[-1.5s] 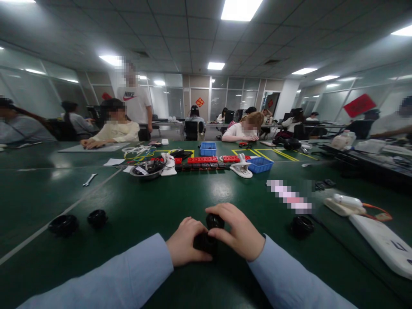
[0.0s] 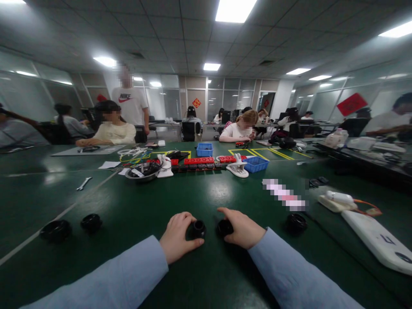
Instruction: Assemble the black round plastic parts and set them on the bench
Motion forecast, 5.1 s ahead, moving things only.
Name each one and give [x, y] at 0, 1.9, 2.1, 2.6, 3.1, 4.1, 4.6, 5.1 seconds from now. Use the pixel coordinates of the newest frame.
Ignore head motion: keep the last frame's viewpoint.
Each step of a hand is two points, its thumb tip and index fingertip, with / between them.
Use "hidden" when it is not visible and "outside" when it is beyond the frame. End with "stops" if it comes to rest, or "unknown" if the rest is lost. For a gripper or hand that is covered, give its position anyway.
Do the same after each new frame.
black round plastic part with threaded neck: [196, 229] hidden [196, 222] [217, 216] [236, 210] [284, 217] [312, 221] [312, 218]
left hand: [201, 240]/[197, 225] [202, 247]/[192, 213] [202, 248]/[192, 214] unknown

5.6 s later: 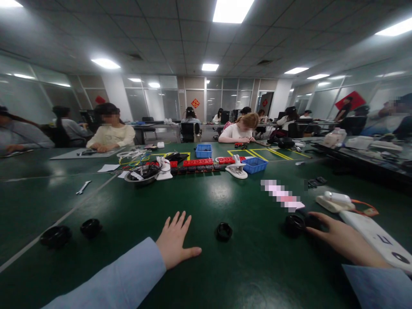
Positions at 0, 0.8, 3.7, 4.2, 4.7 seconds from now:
right hand: [310, 225]/[309, 215] [207, 232]/[215, 214] unknown

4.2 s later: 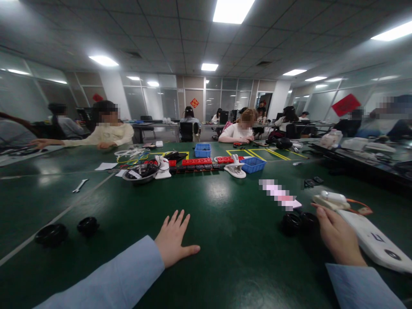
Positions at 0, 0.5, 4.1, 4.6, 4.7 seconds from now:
black round plastic fitting: [88, 227] [88, 227] hidden hidden [162, 206]

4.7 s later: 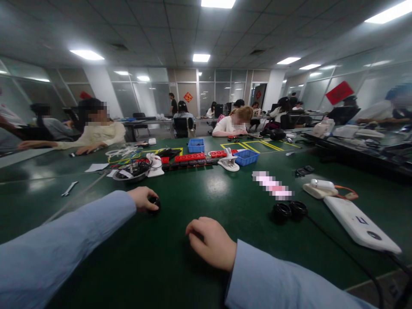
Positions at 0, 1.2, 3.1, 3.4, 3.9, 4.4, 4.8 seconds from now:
black round plastic fitting: [153, 204] [192, 238] [199, 242] stops
left hand: [157, 208]/[158, 199] [197, 256]/[200, 238] [188, 254]/[201, 237] [187, 256]/[201, 240] [188, 256]/[201, 241] [190, 257]/[199, 239] [192, 257]/[200, 237]
right hand: [192, 236]/[187, 237] [201, 222]/[194, 224] [196, 264]/[191, 242] [196, 263]/[189, 241] [195, 263]/[190, 243] [196, 263]/[190, 245] [196, 263]/[187, 243]

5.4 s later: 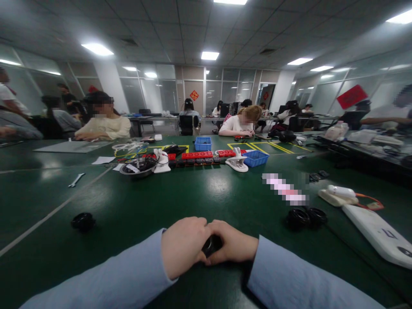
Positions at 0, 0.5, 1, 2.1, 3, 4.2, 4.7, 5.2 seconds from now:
left hand: [205, 259]/[212, 239] [201, 253]/[214, 264] [209, 231]/[219, 233] [195, 251]/[215, 240] [220, 232]/[202, 222] [225, 239]/[197, 235] [201, 248]/[218, 240] [204, 252]/[218, 239]
right hand: [207, 268]/[196, 242] [206, 267]/[202, 247] [207, 266]/[200, 242] [208, 262]/[199, 239] [207, 264]/[206, 242] [207, 263]/[206, 242] [208, 263]/[201, 241] [207, 264]/[199, 241]

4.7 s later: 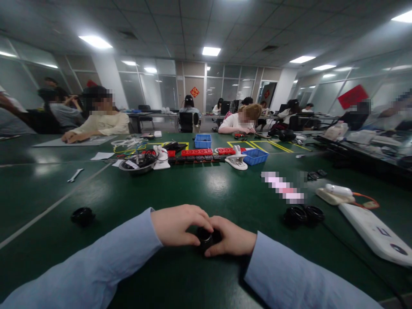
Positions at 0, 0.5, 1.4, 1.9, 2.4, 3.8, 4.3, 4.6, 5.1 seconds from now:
left hand: [199, 243]/[216, 235] [203, 247]/[217, 235] [218, 233]/[198, 229] [213, 242]/[213, 229] [199, 248]/[219, 240] [223, 247]/[217, 228] [199, 250]/[224, 244] [205, 257]/[217, 240] [220, 243]/[204, 230]

